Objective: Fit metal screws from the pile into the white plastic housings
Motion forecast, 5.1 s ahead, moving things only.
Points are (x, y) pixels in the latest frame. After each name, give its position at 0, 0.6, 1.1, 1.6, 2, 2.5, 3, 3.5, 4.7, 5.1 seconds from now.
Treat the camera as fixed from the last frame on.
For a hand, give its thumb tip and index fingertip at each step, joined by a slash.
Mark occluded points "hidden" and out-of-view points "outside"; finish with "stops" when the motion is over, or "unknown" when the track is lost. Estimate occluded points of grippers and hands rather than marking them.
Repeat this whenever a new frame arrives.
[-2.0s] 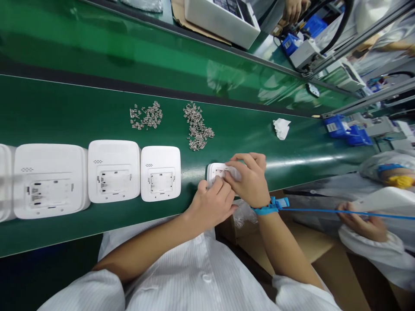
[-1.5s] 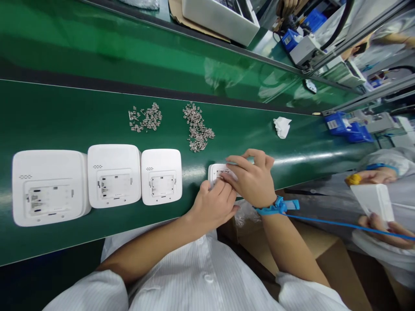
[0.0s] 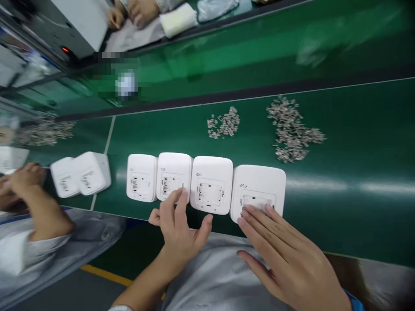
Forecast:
white plastic housing: (141, 177) (116, 175) (123, 173) (127, 171) (127, 171) (127, 171) (127, 171) (127, 171) hidden hidden
white plastic housing: (174, 176) (148, 172) (145, 170) stops
white plastic housing: (211, 184) (177, 177) (174, 174) stops
white plastic housing: (258, 194) (216, 182) (210, 180) stops
white plastic housing: hidden hidden outside (331, 187) (329, 191) (328, 192) (314, 190) (314, 190) (325, 191) (323, 191)
left hand: (207, 212)/(189, 192) (172, 203)/(156, 196) (338, 245)/(347, 220) (350, 262)/(345, 215) (342, 247)/(327, 203) (339, 243)/(328, 206) (338, 244)/(324, 205) (334, 237)/(328, 211) (337, 234)/(328, 208) (339, 238)/(327, 209)
right hand: (243, 249)/(237, 223) (220, 229)/(207, 214) outside (331, 147)/(323, 143) (288, 97)/(287, 96) (334, 96)/(327, 102) (322, 180)/(310, 182) (321, 178)/(313, 186) (328, 188)/(318, 186) (326, 189)/(315, 186)

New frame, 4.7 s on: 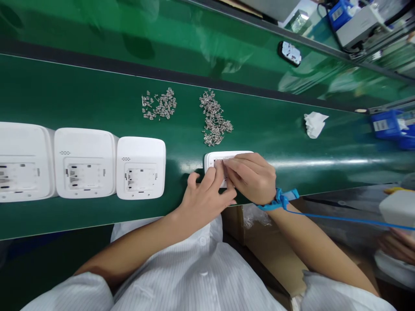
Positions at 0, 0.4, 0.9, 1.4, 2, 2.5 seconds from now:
left hand: (232, 197)/(228, 180) (233, 200)/(228, 181) (235, 203)/(228, 183) (233, 200)/(229, 185) (231, 205)/(234, 183) (234, 207)/(229, 184)
right hand: (228, 166)/(223, 165) (228, 167)/(222, 165) (227, 158)/(226, 154) (231, 162)/(226, 158) (227, 175)/(218, 168) (228, 158)/(226, 155)

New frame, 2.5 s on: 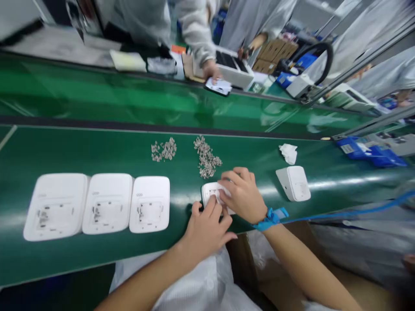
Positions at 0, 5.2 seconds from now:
white plastic housing: (219, 198) (156, 198)
white plastic housing: (294, 183) (217, 198)
right hand: (222, 187)/(220, 185) (215, 149)/(214, 149)

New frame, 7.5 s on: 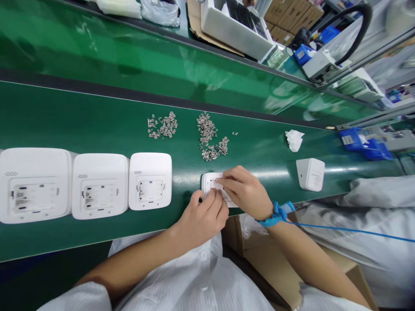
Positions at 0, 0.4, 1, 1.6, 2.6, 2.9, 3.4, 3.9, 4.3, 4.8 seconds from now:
white plastic housing: (220, 188) (220, 188) (219, 186) (219, 188) (221, 190) (208, 198) (188, 184) (169, 175) (169, 178) (169, 178)
white plastic housing: (311, 174) (311, 174) (311, 174) (311, 174) (311, 174) (311, 174) (311, 174) (312, 173) (267, 173) (221, 181)
left hand: (224, 213)/(223, 199) (226, 213)/(224, 201) (225, 212)/(226, 201) (229, 222)/(223, 205) (231, 222)/(226, 202) (226, 239)/(221, 218) (222, 225)/(207, 205) (206, 205)/(190, 187) (239, 221)/(238, 201) (237, 220)/(228, 194)
right hand: (224, 181)/(217, 183) (225, 184)/(218, 184) (225, 187)/(217, 184) (224, 179)/(221, 178) (224, 178)/(226, 178) (212, 187)/(221, 188) (178, 191)/(197, 189) (287, 155)/(298, 153) (274, 174)/(277, 167) (234, 133)/(232, 131)

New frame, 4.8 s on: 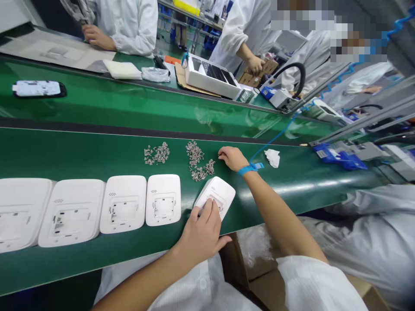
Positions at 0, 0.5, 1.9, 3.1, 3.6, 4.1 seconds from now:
white plastic housing: (215, 200) (215, 209) (210, 205) (211, 206) (211, 206) (216, 207)
left hand: (229, 236)/(218, 210) (225, 231)/(215, 221) (227, 236)/(214, 214) stops
right hand: (220, 155)/(218, 154) (230, 184)/(227, 183) (211, 199)/(209, 202) (216, 199)/(209, 195) (211, 196)/(207, 193) (219, 204)/(228, 204)

